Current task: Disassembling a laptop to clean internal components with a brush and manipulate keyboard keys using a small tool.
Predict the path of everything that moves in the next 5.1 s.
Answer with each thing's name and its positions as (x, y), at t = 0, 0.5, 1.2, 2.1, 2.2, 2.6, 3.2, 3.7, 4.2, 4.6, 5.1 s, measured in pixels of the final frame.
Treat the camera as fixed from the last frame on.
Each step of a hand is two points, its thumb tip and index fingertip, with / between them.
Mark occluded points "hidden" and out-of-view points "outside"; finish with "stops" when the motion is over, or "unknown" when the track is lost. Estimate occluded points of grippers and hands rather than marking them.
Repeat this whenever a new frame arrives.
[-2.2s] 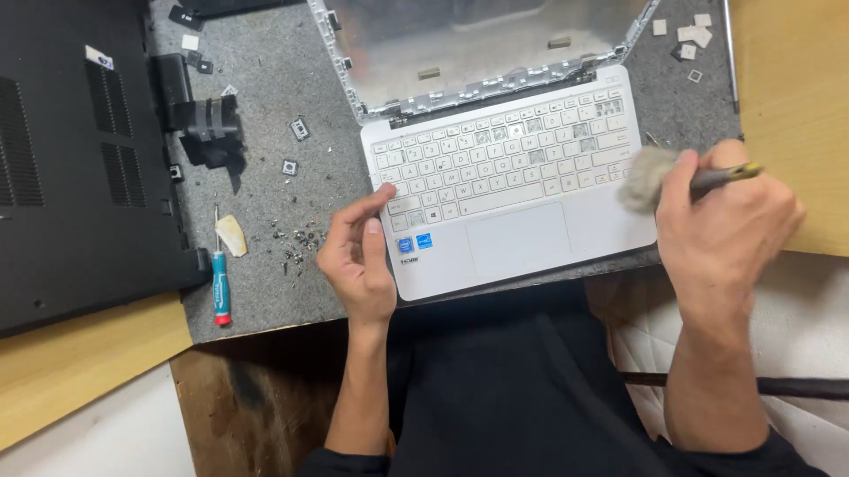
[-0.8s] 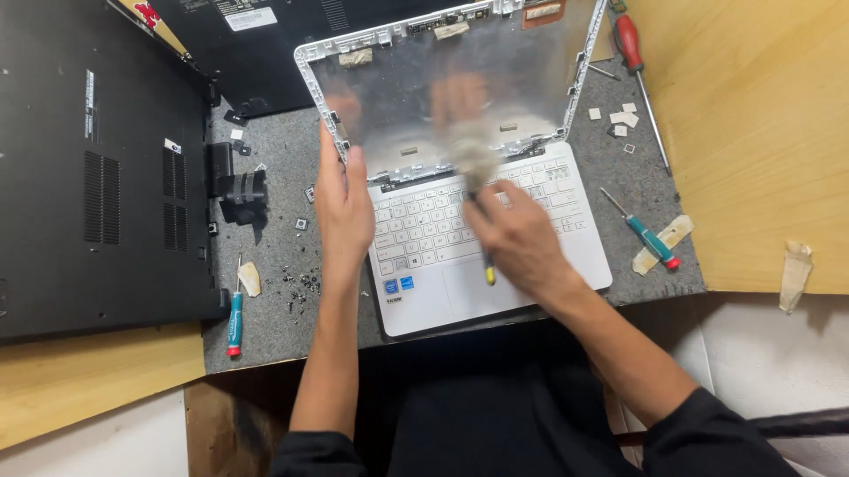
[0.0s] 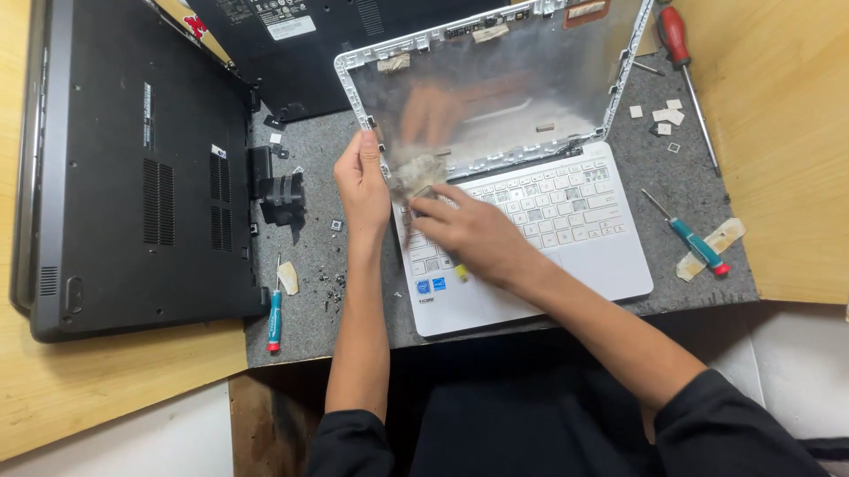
paintbrush with black, yellow-tipped handle: (435, 209) (399, 217) (574, 140) (638, 116) (677, 77) (422, 166) (425, 131) (399, 157) (424, 125) (592, 88) (489, 147)
left hand: (365, 140)/(390, 151) (366, 141)/(381, 163) (368, 155)/(403, 172) (368, 153)/(406, 173) (369, 145)/(388, 179) (368, 141)/(407, 162) (368, 155)/(399, 171) (366, 151)/(403, 168) (363, 157)/(395, 176) (369, 148)/(386, 182) (366, 150)/(400, 174)
right hand: (437, 233)/(419, 225) (399, 234)/(386, 237) (559, 149)/(552, 136) (637, 103)/(649, 113) (676, 69)/(680, 78) (404, 164)/(397, 163) (409, 112)/(416, 119) (387, 163)/(387, 145) (398, 120)/(404, 98) (580, 72)/(598, 62) (467, 148)/(467, 132)

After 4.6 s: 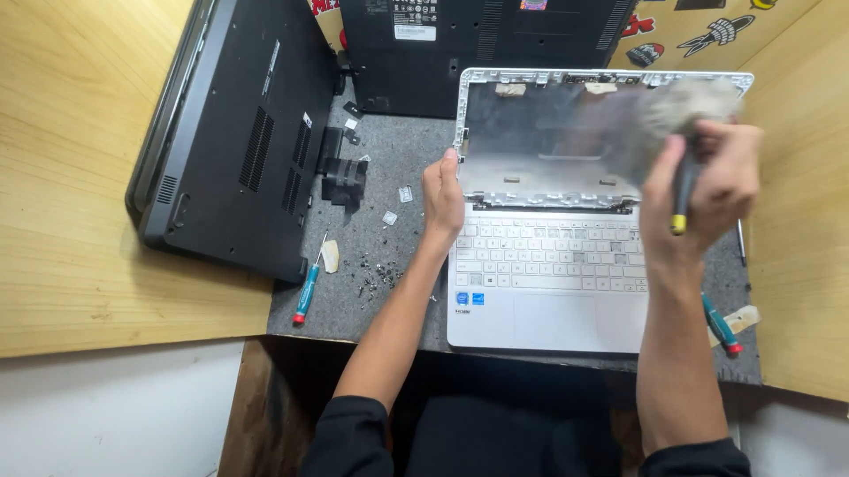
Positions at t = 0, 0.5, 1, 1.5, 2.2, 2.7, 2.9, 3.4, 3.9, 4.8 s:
paintbrush with black, yellow-tipped handle: (687, 152) (572, 180) (507, 211) (654, 206) (659, 220) (571, 208) (478, 213) (610, 204) (558, 204) (635, 220)
left hand: (448, 153)/(451, 187) (440, 154)/(463, 184) (445, 153)/(465, 182) (441, 154)/(457, 184) (442, 146)/(458, 186) (431, 158)/(464, 153) (434, 148)/(476, 154) (435, 152)/(466, 177) (439, 145)/(485, 170) (438, 157)/(457, 185)
right hand: (680, 136)/(701, 132) (550, 175)/(557, 161) (497, 218)/(486, 196) (642, 209)/(651, 201) (641, 211)/(661, 208) (559, 222)/(577, 199) (455, 214)/(456, 206) (600, 208)/(618, 201) (558, 212)/(547, 196) (616, 229)/(606, 221)

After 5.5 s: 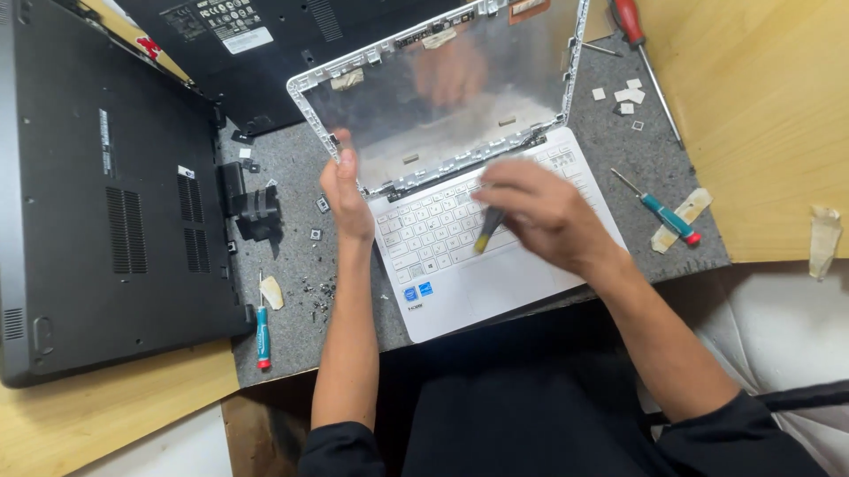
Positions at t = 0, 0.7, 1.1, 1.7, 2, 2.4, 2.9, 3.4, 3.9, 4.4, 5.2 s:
paintbrush with black, yellow-tipped handle: (494, 219) (627, 141) stops
teal screwdriver with red cap: (659, 211) (658, 218) (594, 247) (525, 215) (545, 223) (571, 232) (596, 212) (622, 193) (647, 174) stops
teal screwdriver with red cap: (263, 326) (263, 326) (263, 326) (263, 326) (263, 326) (263, 326) (263, 326) (268, 326) (465, 272) (476, 298) (517, 266)
left hand: (346, 155)/(345, 127) (472, 197)/(483, 192) (490, 209)/(487, 197) (491, 208)/(490, 197) (491, 210)/(488, 198) (490, 206)/(490, 195) (476, 204)/(480, 195) (275, 341)/(254, 329) (465, 308)/(443, 290) (425, 284)/(421, 275) (330, 305)/(293, 291)
right hand: (492, 208)/(477, 195) (657, 222)/(657, 210) (586, 249)/(561, 232) (533, 219)/(524, 220) (534, 201)/(533, 211) (562, 226)/(548, 205) (622, 153)/(631, 132) unknown

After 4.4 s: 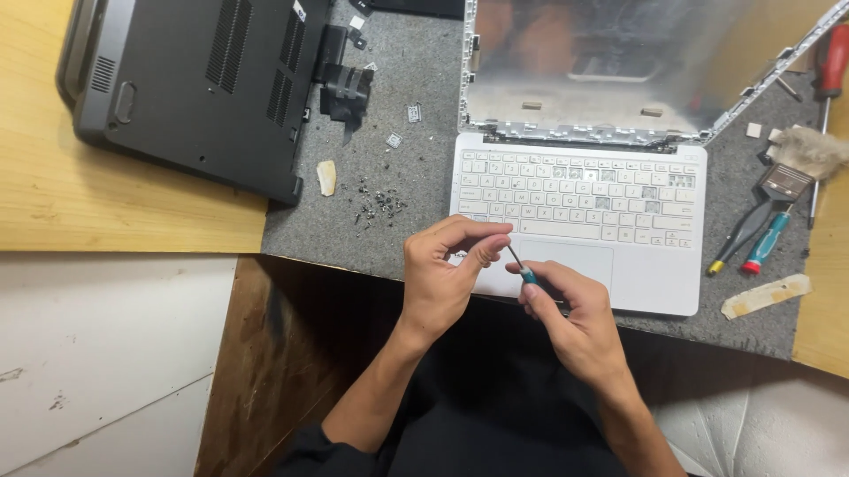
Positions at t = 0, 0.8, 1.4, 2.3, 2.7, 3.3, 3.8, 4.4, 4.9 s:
teal screwdriver with red cap: (528, 276) (582, 264) (558, 257) (596, 270) (597, 268) (593, 272) (577, 249) (606, 276) (596, 259)
white square keycap: (528, 211) (528, 211) (528, 211) (548, 204) (438, 230) (436, 235) stops
white square keycap: (544, 212) (544, 212) (544, 212) (544, 212) (544, 212) (544, 212) (544, 212) (454, 219) (436, 232)
left hand: (506, 237)/(506, 226) (392, 215)/(366, 183) (540, 232)/(542, 201) (538, 202)/(535, 197) (431, 238)/(438, 233) (518, 236)/(523, 209) (563, 225)/(562, 206) (460, 224)/(467, 220) (484, 236)/(489, 222)
right hand: (528, 282)/(508, 270) (584, 263)/(569, 247) (564, 267)/(560, 252) (601, 273)/(594, 253) (598, 264)/(587, 251) (594, 262)/(585, 251) (584, 260)/(584, 247) (602, 266)/(597, 253) (603, 262)/(597, 255)

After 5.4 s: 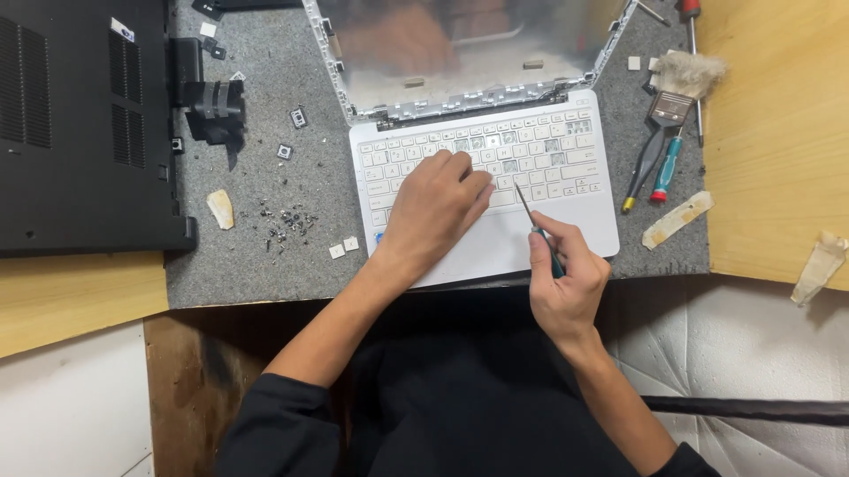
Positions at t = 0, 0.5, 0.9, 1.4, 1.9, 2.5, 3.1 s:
teal screwdriver with red cap: (544, 238) (541, 233) (529, 232) (545, 234) (530, 224) (569, 249) (556, 213)
white square keycap: (490, 184) (364, 215) (349, 232) (334, 251) stops
white square keycap: (505, 182) (505, 182) (505, 182) (505, 182) hidden hidden (329, 252)
left hand: (487, 183)/(480, 180) (369, 219)/(375, 214) (362, 250)/(357, 241) (499, 182)/(493, 175) (498, 184)/(488, 183) (493, 174)/(487, 180) (319, 254)/(323, 252)
right hand: (536, 231)/(533, 216) (537, 226)/(529, 217) (530, 231)/(528, 219) (535, 222)/(531, 216) (527, 221)/(528, 215) (557, 236)/(557, 226) (551, 216)/(553, 213)

